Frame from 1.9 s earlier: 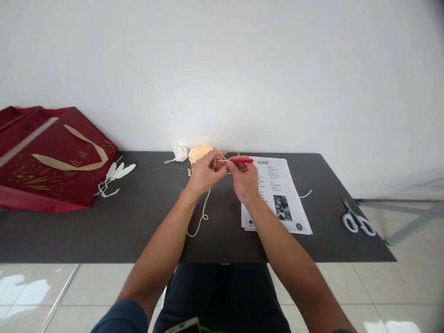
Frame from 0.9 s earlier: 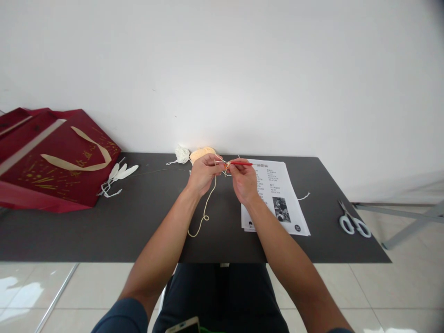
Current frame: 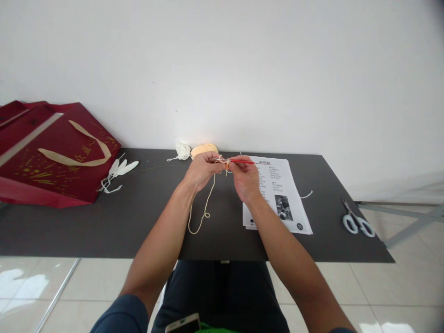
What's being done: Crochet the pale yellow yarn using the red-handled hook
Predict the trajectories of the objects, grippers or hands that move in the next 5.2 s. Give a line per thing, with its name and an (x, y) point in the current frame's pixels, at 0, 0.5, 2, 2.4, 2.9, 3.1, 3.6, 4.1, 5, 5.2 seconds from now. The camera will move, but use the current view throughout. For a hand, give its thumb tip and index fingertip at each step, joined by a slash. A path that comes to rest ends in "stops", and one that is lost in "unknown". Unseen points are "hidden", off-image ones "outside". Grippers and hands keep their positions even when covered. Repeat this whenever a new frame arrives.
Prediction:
red-handled crochet hook: (240, 161) (241, 162) (242, 162) (240, 162) (240, 162) (242, 161) (249, 158) (254, 159) (252, 164) (251, 169)
left hand: (229, 167)/(223, 161) (227, 168)/(224, 161) (233, 165)/(229, 150) (231, 163)/(227, 148) (225, 163)/(226, 149) (225, 162)/(227, 149) (228, 160)/(225, 148) (226, 159)/(222, 149) (223, 157)/(218, 150) (220, 157)/(216, 155)
right hand: (228, 163)/(233, 160) (228, 164)/(233, 160) (229, 163)/(235, 160) (231, 162)/(234, 159) (235, 159)/(233, 160) (237, 158)/(235, 159) (243, 156)/(244, 157) (245, 158)/(248, 159) (241, 161)/(244, 161) (236, 166)/(240, 164)

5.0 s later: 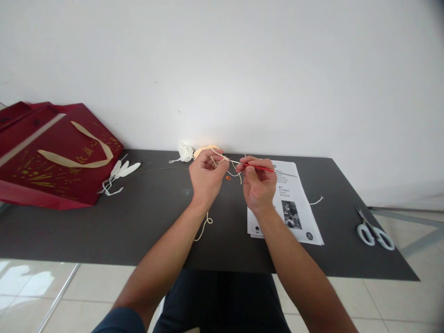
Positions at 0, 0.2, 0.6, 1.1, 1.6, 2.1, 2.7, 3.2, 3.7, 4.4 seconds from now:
red-handled crochet hook: (259, 168) (258, 174) (246, 183) (244, 183) (248, 174) (259, 163) (264, 164) (263, 162) (267, 163) (257, 164)
pale yellow yarn strand: (227, 159) (225, 159) (224, 159) (225, 159) (222, 158) (227, 163) (231, 173) (231, 174) (230, 171) (227, 170)
left hand: (228, 160)/(222, 153) (224, 160)/(221, 158) (222, 160)/(218, 154) (227, 161)/(218, 150) (226, 160)/(220, 147) (229, 165)/(224, 146) (231, 176)/(235, 150) (232, 178)/(237, 156) (233, 174)/(233, 162) (230, 175)/(228, 166)
right hand: (247, 166)/(251, 165) (242, 170)/(246, 169) (233, 177)/(234, 173) (232, 178)/(231, 172) (235, 171)/(237, 165) (248, 162)/(251, 162) (251, 164)/(254, 165) (255, 162)/(256, 164) (254, 163)/(256, 165) (249, 162)/(251, 165)

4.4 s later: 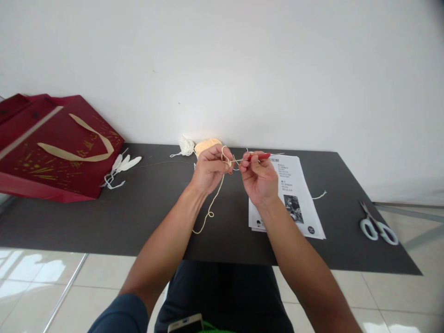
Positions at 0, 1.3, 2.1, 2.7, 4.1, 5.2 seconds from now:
red-handled crochet hook: (259, 157) (250, 169) (261, 156) (266, 159) (263, 162) (269, 156)
pale yellow yarn strand: (229, 163) (225, 151) (227, 155) (229, 156) (230, 163) (232, 167)
left hand: (231, 168)/(230, 159) (227, 153)/(208, 127) (230, 157)/(222, 132) (231, 160)/(224, 133) (230, 165)/(227, 151) (233, 170)/(229, 157)
right hand: (252, 155)/(254, 158) (237, 166)/(238, 157) (249, 156)/(252, 154) (250, 157)/(254, 156) (248, 161)/(250, 161) (256, 158)/(259, 157)

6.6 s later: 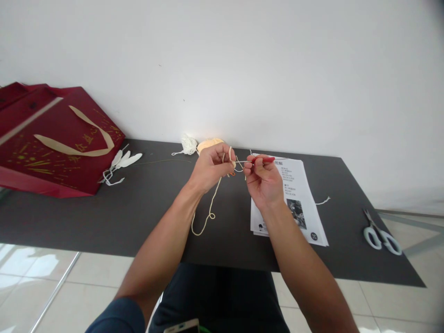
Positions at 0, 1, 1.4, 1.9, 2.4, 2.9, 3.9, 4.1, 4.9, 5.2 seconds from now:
red-handled crochet hook: (263, 160) (264, 159) (274, 158) (270, 176) (268, 176) (280, 159) (284, 167) (280, 167) (277, 163) (267, 159)
pale yellow yarn strand: (233, 164) (235, 159) (237, 158) (235, 156) (233, 156) (240, 161) (239, 161) (239, 161) (236, 159) (236, 153)
left hand: (236, 169)/(234, 161) (237, 163)/(235, 146) (238, 162)/(231, 127) (235, 158)/(219, 125) (233, 158)/(217, 127) (241, 163)/(234, 129) (240, 163)/(238, 144) (239, 162)/(237, 144) (237, 157)/(231, 143) (238, 154)/(231, 137)
right hand: (256, 158)/(257, 159) (257, 151)/(255, 156) (263, 156)/(265, 157) (253, 169)/(258, 167) (251, 170)/(256, 167) (271, 155)/(273, 157) (269, 166)/(275, 165) (266, 167)/(273, 165) (264, 163)/(270, 162) (264, 154)/(260, 152)

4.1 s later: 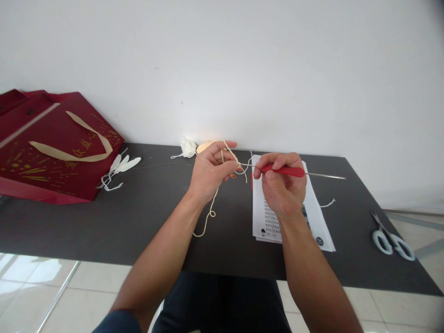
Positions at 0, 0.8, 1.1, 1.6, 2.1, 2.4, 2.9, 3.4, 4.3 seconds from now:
red-handled crochet hook: (283, 170) (279, 166) (268, 161) (260, 165) (261, 166) (259, 167) (270, 162) (277, 163) (276, 161)
pale yellow yarn strand: (239, 165) (236, 162) (236, 156) (233, 158) (233, 157) (231, 156) (235, 160) stops
left hand: (239, 165)/(236, 146) (237, 160)/(230, 145) (238, 157)/(230, 140) (239, 160)/(216, 127) (238, 161)/(226, 135) (236, 160)/(218, 133) (238, 161)/(214, 130) (236, 162)/(216, 130) (236, 163)/(218, 133)
right hand: (267, 171)/(275, 168) (266, 167)/(272, 164) (265, 156)/(261, 155) (258, 158)/(253, 156) (257, 159)/(253, 157) (255, 161)/(253, 158) (264, 157)/(262, 158) (268, 159)/(267, 159) (269, 157)/(267, 159)

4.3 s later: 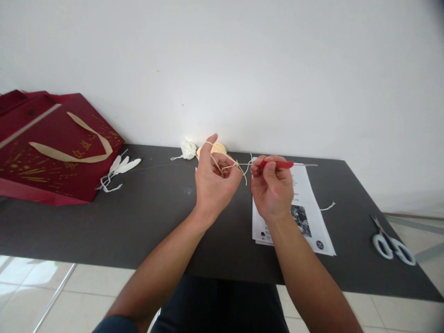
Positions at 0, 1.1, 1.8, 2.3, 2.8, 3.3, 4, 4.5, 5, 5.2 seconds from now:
red-handled crochet hook: (277, 165) (278, 165) (271, 166) (283, 167) (281, 170) (269, 183) (264, 184) (275, 170) (275, 172) (272, 176)
left hand: (237, 166)/(219, 136) (242, 168)/(224, 138) (239, 163)/(219, 139) (240, 168)/(221, 138) (237, 169)/(220, 137) (232, 168)/(218, 140) (227, 167)/(215, 141) (232, 166)/(218, 142) stops
right hand: (269, 160)/(267, 162) (272, 161)/(269, 162) (265, 163)/(263, 162) (273, 164)/(271, 164) (267, 168)/(268, 167) (252, 177)/(251, 177) (245, 178)/(244, 176) (264, 167)/(264, 167) (263, 170)/(262, 169) (255, 174)/(257, 173)

